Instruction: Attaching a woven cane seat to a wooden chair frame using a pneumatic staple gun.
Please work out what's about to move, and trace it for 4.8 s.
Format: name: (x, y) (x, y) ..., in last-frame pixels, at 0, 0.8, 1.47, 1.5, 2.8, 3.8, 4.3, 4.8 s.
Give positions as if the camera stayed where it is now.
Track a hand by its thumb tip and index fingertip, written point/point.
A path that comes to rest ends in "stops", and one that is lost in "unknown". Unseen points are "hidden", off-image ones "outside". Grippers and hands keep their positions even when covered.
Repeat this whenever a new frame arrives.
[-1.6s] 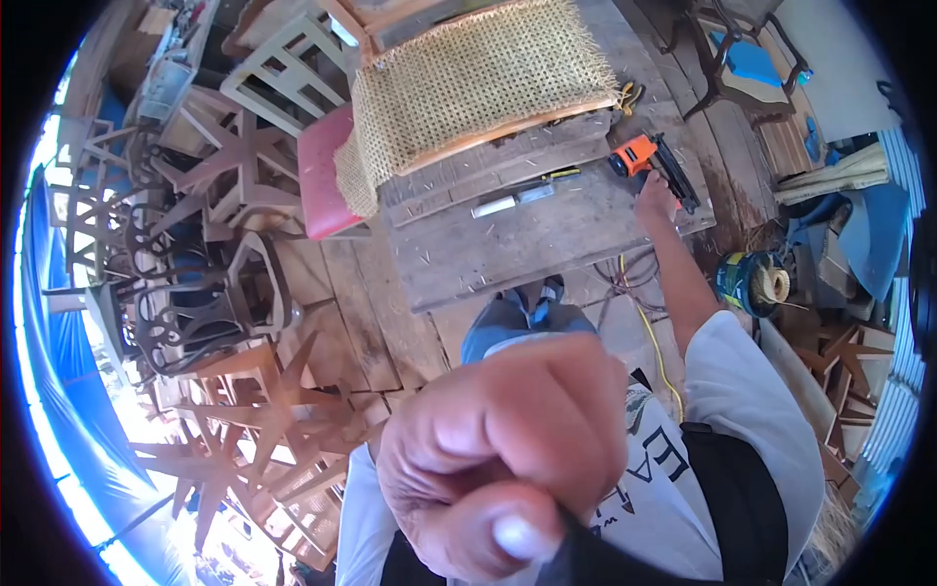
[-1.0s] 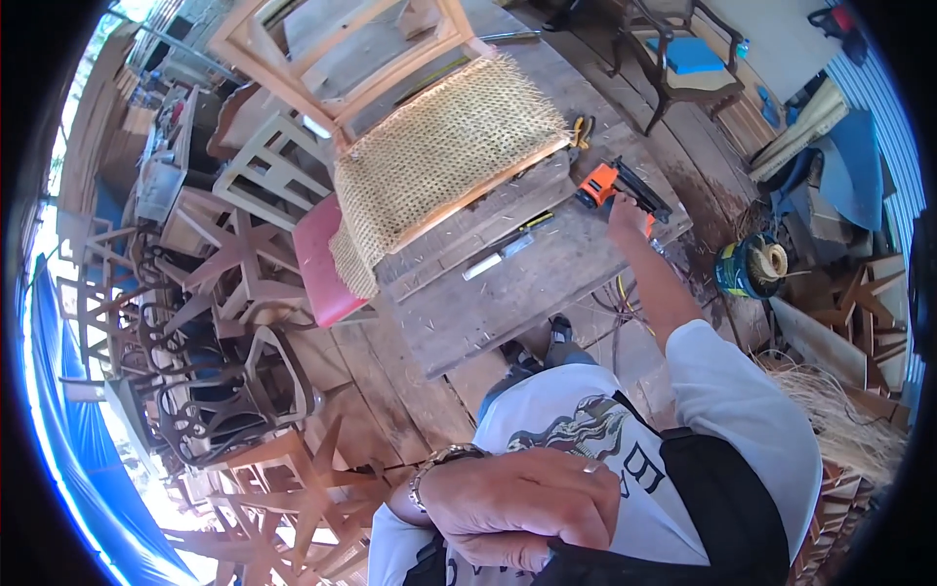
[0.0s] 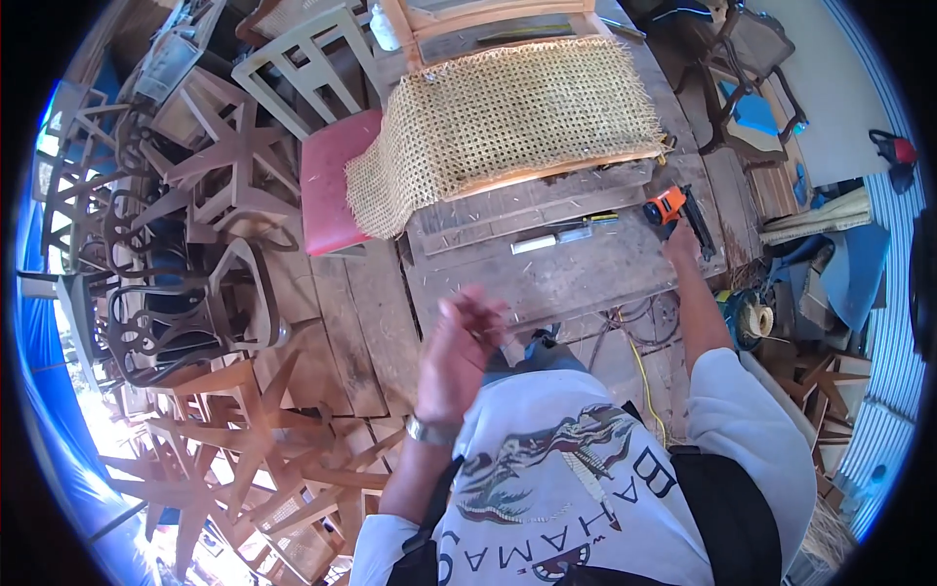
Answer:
orange and black pneumatic staple gun: (674, 211) (684, 216) outside outside (483, 97) (471, 103) (471, 106) (458, 100)
woven cane sheet: (512, 125) (493, 116) (483, 124) (483, 125) (460, 134) (451, 142) (449, 143) (468, 144)
left hand: (435, 301)/(481, 291) (403, 206)/(418, 209) (410, 212)/(418, 214) (409, 212)/(417, 214) (387, 229)/(406, 236) (367, 219)/(386, 203) (382, 204)/(399, 197) (386, 209)/(395, 206)
right hand: (665, 242)/(681, 222) (687, 244)/(693, 222) (760, 1)/outside outside (507, 97)/(511, 88) (495, 103)/(503, 94) (495, 107)/(499, 102) (487, 105)/(492, 96)

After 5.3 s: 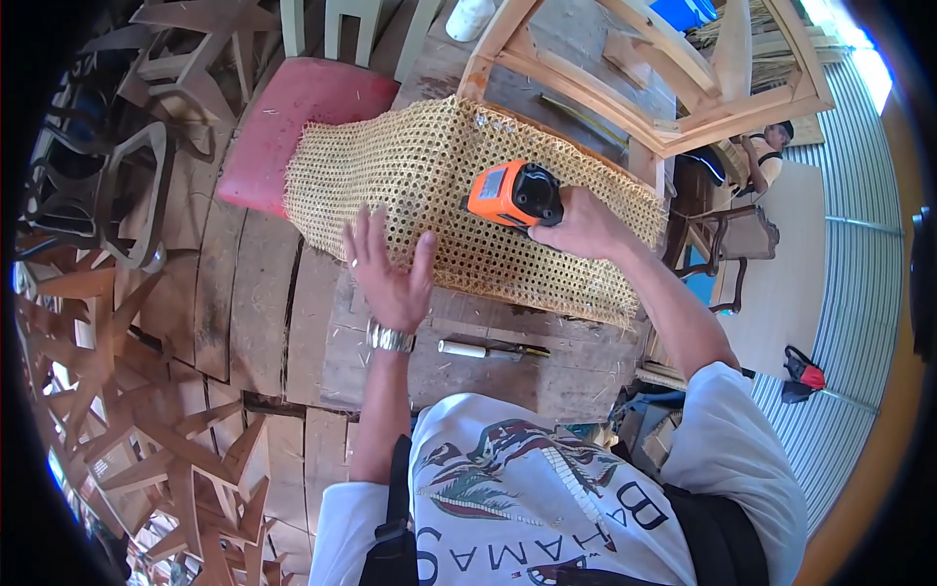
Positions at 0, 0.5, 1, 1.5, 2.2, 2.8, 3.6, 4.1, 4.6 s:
orange and black pneumatic staple gun: (515, 196) (506, 207) (504, 213) (505, 209) (488, 206) (497, 229) (485, 240) (497, 252) (487, 249)
woven cane sheet: (460, 214) (449, 204) (445, 200) (445, 198) (439, 200) (444, 199) stops
left hand: (426, 235)/(385, 204) (427, 227)/(411, 203) (429, 228)/(408, 206) (430, 229)/(410, 205) (421, 228)/(412, 205) (432, 248)/(413, 216) (421, 247)/(416, 219) (423, 278)/(402, 238) (432, 282)/(412, 242)
right hand: (537, 235)/(536, 216) (532, 236)/(543, 229) (527, 244)/(538, 233) (528, 240)/(534, 228) (518, 237)/(520, 226) (523, 263)/(535, 248) (514, 267)/(519, 256) (524, 288)/(532, 275) (513, 281)/(523, 267)

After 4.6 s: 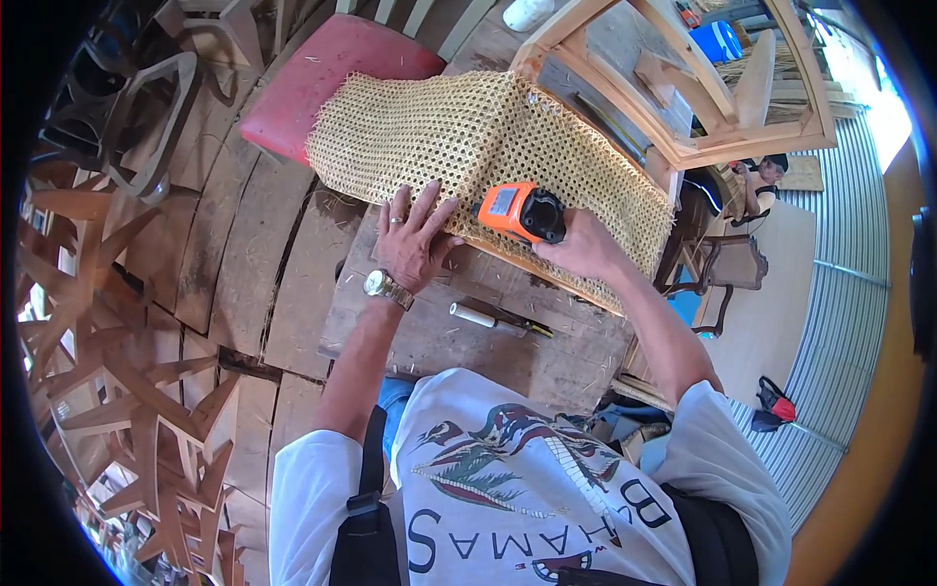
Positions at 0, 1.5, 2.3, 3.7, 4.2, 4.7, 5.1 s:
orange and black pneumatic staple gun: (521, 214) (519, 217) (516, 220) (578, 145) (560, 146) (552, 143) (547, 143)
woven cane sheet: (486, 167) (490, 167) (484, 167) (512, 176) (505, 181) (498, 183) (494, 184)
left hand: (459, 240)/(448, 197) (457, 240)/(440, 189) (459, 240)/(441, 190) (488, 153)/(465, 117) (522, 76)/(498, 69) (538, 90)/(511, 70) (532, 89)/(508, 74)
right hand: (544, 246)/(551, 238) (541, 248)/(548, 239) (539, 251)/(549, 243) (592, 178)/(595, 167) (579, 182)/(584, 175) (571, 179)/(573, 170) (565, 177)/(567, 170)

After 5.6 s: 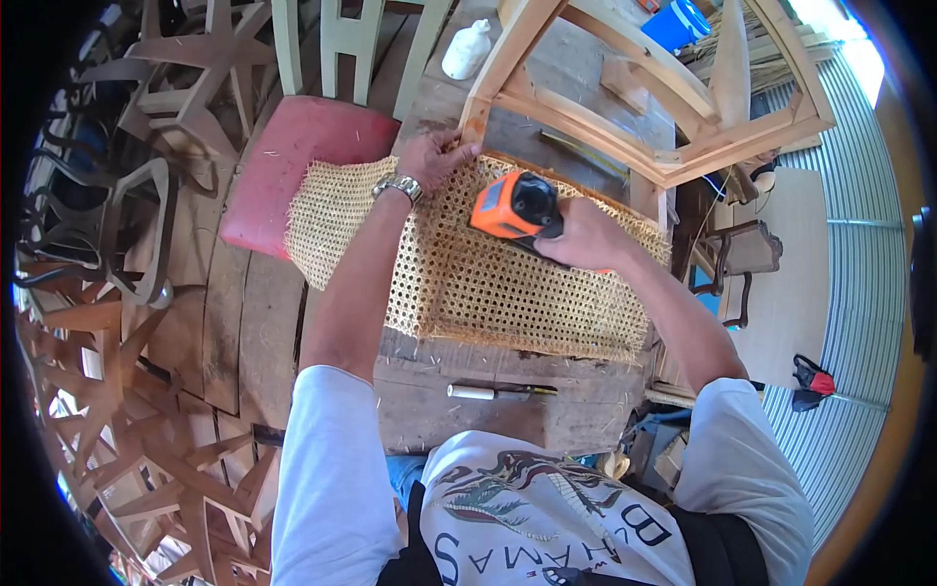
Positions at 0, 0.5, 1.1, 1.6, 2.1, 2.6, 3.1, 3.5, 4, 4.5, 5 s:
orange and black pneumatic staple gun: (517, 208) (517, 195) (523, 189) (510, 197) (533, 181) (525, 169) (520, 165) (511, 175) (538, 158) (522, 157) (520, 158)
left hand: (480, 149)/(460, 139) (481, 148)/(459, 137) (482, 148)/(459, 139) (481, 150)/(460, 146) (481, 145)/(458, 128) (475, 149)/(458, 146) (474, 144)/(458, 152) stops
right hand: (542, 242)/(545, 231) (542, 231)/(540, 211) (545, 226)/(541, 206) (541, 225)/(544, 217) (553, 215)/(551, 194) (548, 204)/(550, 187) (541, 198)/(546, 184) (539, 206)/(538, 196) (560, 190)/(559, 172) (547, 191)/(547, 176) (545, 192)/(545, 177)

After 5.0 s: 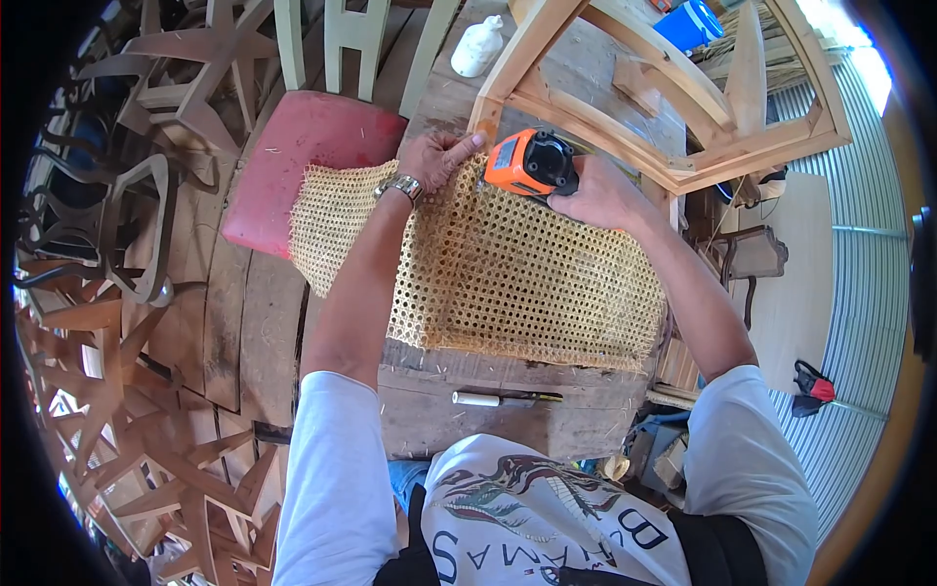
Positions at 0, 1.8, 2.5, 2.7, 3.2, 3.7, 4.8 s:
orange and black pneumatic staple gun: (531, 164) (524, 165) (676, 381) (658, 436) (615, 467) (618, 463) (624, 456)
woven cane sheet: (480, 258) (481, 260) (507, 248) stops
left hand: (483, 140)/(461, 159) (475, 140)/(463, 151) (515, 288)/(479, 228) (517, 220)/(486, 169) (444, 366)/(426, 324) (425, 392)/(395, 361) (502, 329)/(451, 294)
right hand: (556, 201)/(557, 184) (550, 199)/(545, 186) (667, 406)/(675, 386) (651, 454)/(656, 445) (607, 478)/(610, 476) (609, 476)/(613, 471) (618, 472)/(621, 466)

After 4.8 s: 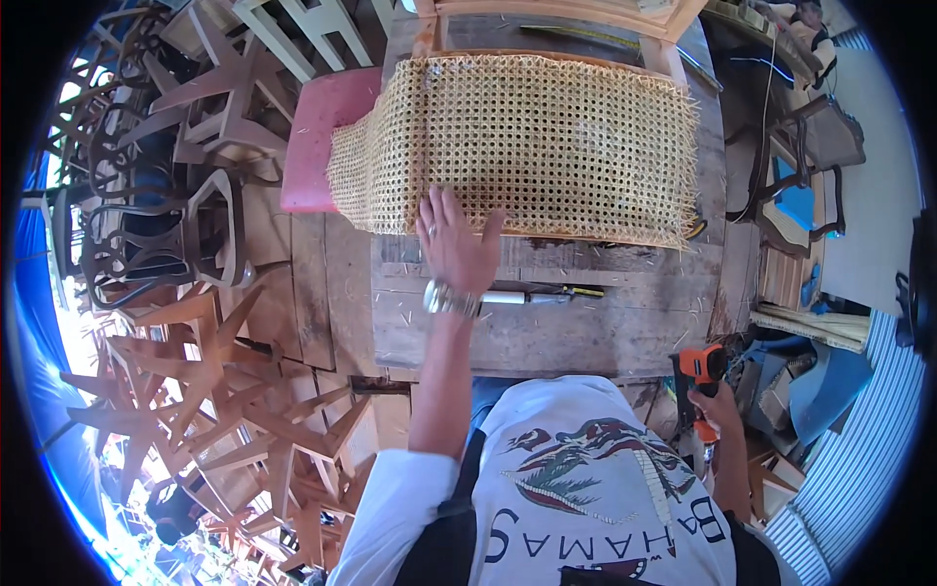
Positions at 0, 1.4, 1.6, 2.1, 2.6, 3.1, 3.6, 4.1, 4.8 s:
orange and black pneumatic staple gun: (698, 374) (468, 120) (474, 117) (471, 122) (539, 153) (717, 366) (685, 399) (660, 465) (600, 502)
woven cane sheet: (520, 149) (491, 165) (490, 163) (493, 163) (528, 140) stops
left hand: (497, 212)/(441, 189) (465, 235)/(402, 186) (466, 234)/(403, 184) (468, 232)/(405, 184) (424, 227)/(356, 188) (539, 141)/(497, 93) (738, 302)/(758, 247) (581, 355)/(585, 303) (554, 144)/(530, 91)
right hand: (690, 394)/(695, 386) (497, 148)/(508, 132) (504, 146)/(508, 127) (499, 148)/(506, 134) (560, 197)/(561, 160) (704, 385)/(711, 376) (673, 412)/(678, 411) (648, 472)/(660, 465) (580, 512)/(592, 508)

